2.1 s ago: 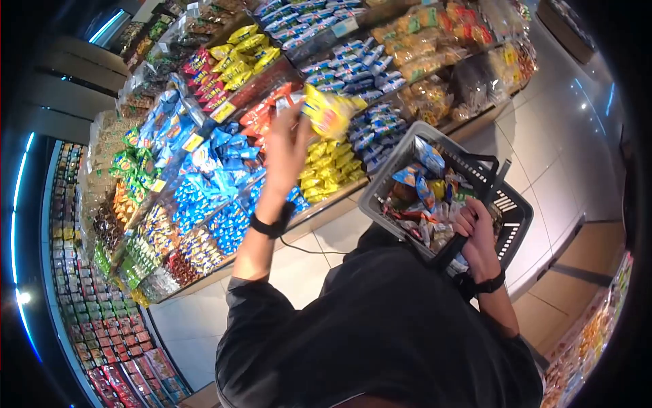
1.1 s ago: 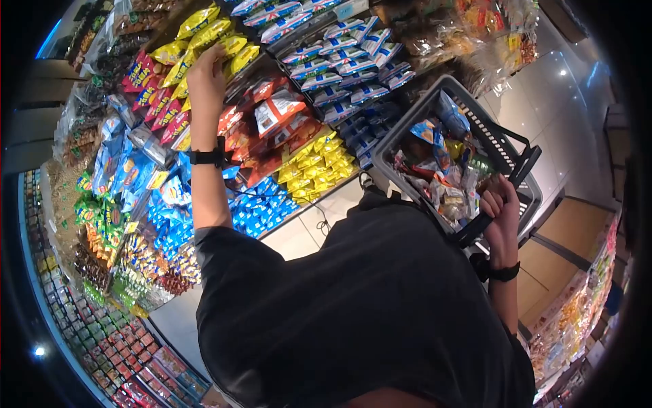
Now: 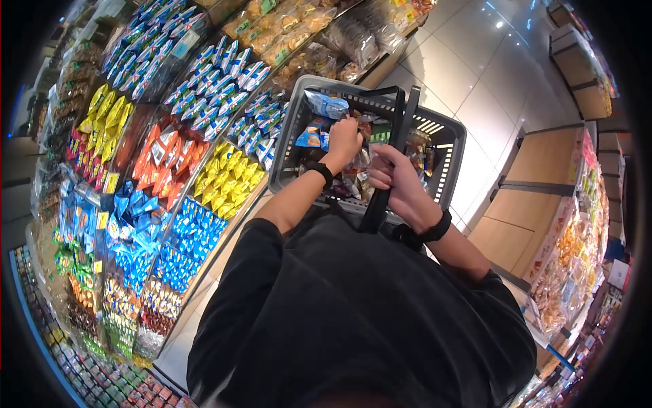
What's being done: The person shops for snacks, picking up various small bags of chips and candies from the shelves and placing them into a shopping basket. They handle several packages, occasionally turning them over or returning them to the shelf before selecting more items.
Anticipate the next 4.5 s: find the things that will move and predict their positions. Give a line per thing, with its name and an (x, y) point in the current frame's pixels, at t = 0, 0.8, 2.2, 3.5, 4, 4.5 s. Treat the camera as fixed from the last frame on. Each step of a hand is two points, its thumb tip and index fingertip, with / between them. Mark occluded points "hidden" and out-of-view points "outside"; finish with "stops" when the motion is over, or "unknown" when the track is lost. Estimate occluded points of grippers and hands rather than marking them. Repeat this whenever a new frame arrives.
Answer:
gray shopping basket: (369, 153) (371, 162) (290, 219) (288, 295) (272, 310) (218, 327)
orange snack packet with blue edges: (357, 131) (327, 167) (188, 262) (236, 354) (220, 360) (165, 357)
yellow chip bag: hidden (353, 148) (281, 209) (280, 294) (265, 306) (212, 323)
blue and orange snack packet: (314, 136) hidden (256, 209) (261, 299) (248, 309) (201, 319)
left hand: (360, 134)/(352, 128) (335, 177)/(317, 156) (179, 261)/(178, 251) (239, 357)/(222, 346) (223, 364)/(209, 355) (170, 358)/(160, 356)
right hand: (376, 146)/(393, 162) (389, 146)/(406, 161) (318, 201)/(334, 215) (302, 283)/(320, 290) (279, 302)/(294, 309) (226, 329)/(236, 337)

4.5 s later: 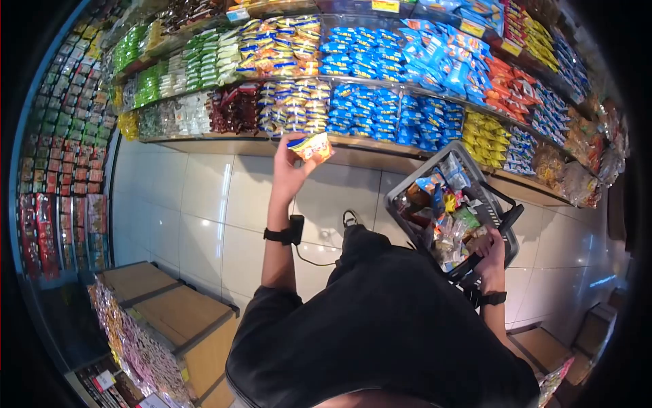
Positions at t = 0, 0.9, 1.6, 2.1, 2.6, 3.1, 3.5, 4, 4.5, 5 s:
gray shopping basket: (451, 212) (432, 180) (384, 164) (392, 169) (411, 182) (424, 189) (447, 205) (472, 233) (498, 263) (532, 262)
orange snack packet with blue edges: (311, 149) (251, 84) hidden hidden hidden hidden hidden hidden hidden hidden
yellow chip bag: (449, 202) (432, 167) (388, 146) (395, 154) (415, 156) (427, 171) (422, 137) (473, 234) (573, 181) hidden
blue and orange snack packet: (430, 184) (415, 149) (376, 130) (390, 134) (405, 139) (423, 150) (437, 159) (473, 192) (502, 229) (539, 239)
left hand: (320, 158)/(305, 138) (252, 88)/(247, 75) outside (257, 3)/outside (387, 143)/(394, 139) (417, 162)/(416, 162) (428, 134)/(431, 146) (478, 212)/(470, 238) (552, 194)/(568, 176) unknown
right hand: (490, 225)/(492, 240) (456, 195)/(458, 209) (410, 194)/(404, 207) (414, 194)/(410, 206) (415, 188)/(412, 201) (423, 196)/(421, 211) (448, 211)/(446, 223) (481, 249)/(476, 259) (501, 281)/(495, 291) (536, 286)/(532, 292)

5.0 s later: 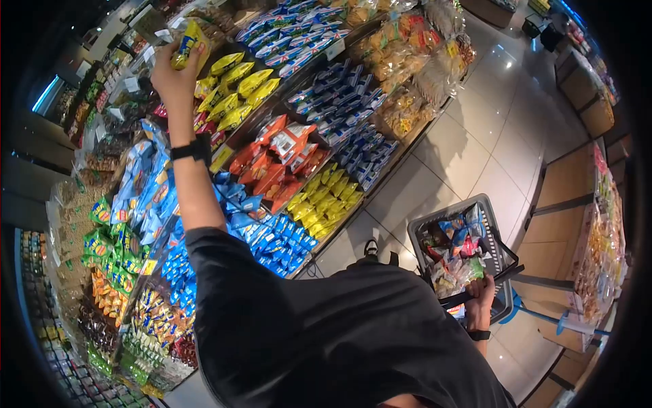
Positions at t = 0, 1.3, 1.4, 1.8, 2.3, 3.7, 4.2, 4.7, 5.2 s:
gray shopping basket: (461, 257) (465, 216) (466, 218) (468, 223) (471, 231) (483, 269) (482, 281) (465, 321) (428, 347)
yellow chip bag: (189, 47) (221, 48) (221, 49) (223, 53) (223, 53) hidden hidden hidden hidden
blue and orange snack packet: (448, 228) (442, 196) (442, 197) (444, 202) (450, 210) (466, 236) (466, 250) (418, 276) (393, 360)
left hand: (199, 47)/(182, 43) (221, 66)/(219, 63) (221, 63)/(218, 60) (234, 76)/(233, 70) (240, 69)/(234, 68) (203, 65)/(205, 56) (381, 154)/(379, 138) (429, 274)/(416, 272) (376, 357)/(374, 356)
right hand: (486, 271)/(485, 282) (494, 222)/(497, 235) (494, 223)/(497, 236) (494, 229)/(497, 242) (496, 239)/(498, 251) (490, 268)/(490, 280) (488, 280)/(489, 290) (464, 319)/(470, 330) (430, 347)/(436, 355)

